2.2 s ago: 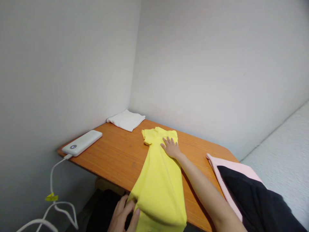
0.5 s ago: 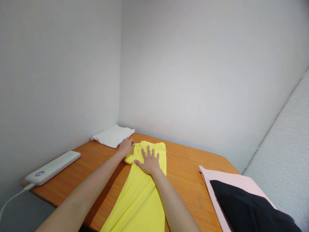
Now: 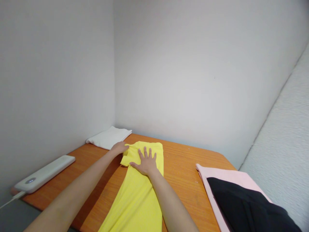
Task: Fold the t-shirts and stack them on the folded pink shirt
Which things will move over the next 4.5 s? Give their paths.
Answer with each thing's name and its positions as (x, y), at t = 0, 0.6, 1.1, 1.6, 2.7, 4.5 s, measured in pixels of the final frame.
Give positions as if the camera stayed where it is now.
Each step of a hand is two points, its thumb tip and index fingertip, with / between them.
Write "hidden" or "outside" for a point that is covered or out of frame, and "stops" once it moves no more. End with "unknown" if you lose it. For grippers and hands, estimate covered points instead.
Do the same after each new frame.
yellow t-shirt: (140, 186) (142, 185) (140, 191) (135, 197) (121, 217) outside
right hand: (131, 163)/(140, 149) (149, 151)/(148, 145) (142, 156)/(142, 149) (154, 166)/(156, 160) outside/(149, 204) outside

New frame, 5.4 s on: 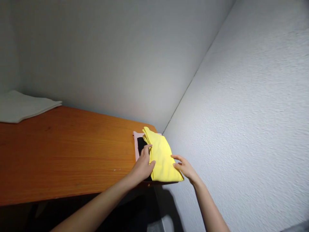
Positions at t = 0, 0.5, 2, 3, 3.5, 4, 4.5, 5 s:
yellow t-shirt: (161, 157) (158, 150) (155, 162) stops
white t-shirt: (23, 106) (23, 106) (64, 148) (32, 183) (26, 214) (82, 228) (92, 179) (83, 169)
left hand: (153, 161)/(152, 147) (136, 168)/(136, 147) (72, 160)/(70, 160) outside unknown
right hand: (174, 164)/(171, 156) (156, 145)/(154, 137) (150, 143)/(152, 136) (17, 199)/(24, 210) outside outside/(90, 222) (166, 155)/(162, 152) unknown

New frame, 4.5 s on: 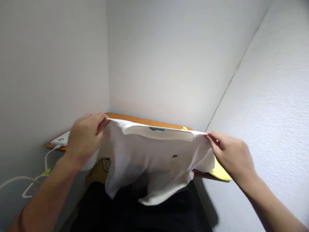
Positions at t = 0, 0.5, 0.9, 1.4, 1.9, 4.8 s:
white t-shirt: (154, 158) (145, 151) (140, 148) (135, 151) (135, 153) hidden

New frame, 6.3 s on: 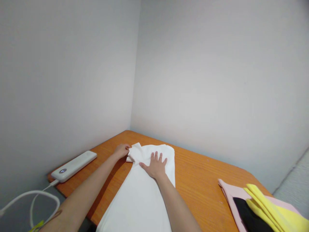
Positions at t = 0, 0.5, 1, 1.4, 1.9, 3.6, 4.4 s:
white t-shirt: (142, 190) (143, 191) (143, 196) (144, 199) (144, 208) (144, 222) outside
left hand: (133, 146)/(131, 146) (137, 144)/(136, 146) (153, 153)/(152, 148) (141, 167)/(144, 168) (136, 177)/(144, 170) outside outside/(106, 208)

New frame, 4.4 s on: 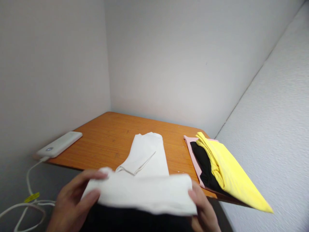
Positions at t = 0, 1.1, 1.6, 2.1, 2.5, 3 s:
white t-shirt: (144, 175) (147, 165) (146, 159) (155, 166) (224, 153) (226, 163)
left hand: (105, 171)/(106, 156) (135, 142)/(131, 142) (142, 138)/(140, 134) (151, 141)/(146, 139) (204, 118)/(198, 114) (245, 185)/(237, 169)
right hand: (183, 184)/(171, 176) (172, 172)/(176, 177) (171, 174)/(173, 179) (181, 183)/(182, 181) (293, 177)/(303, 170) (245, 177)/(248, 172)

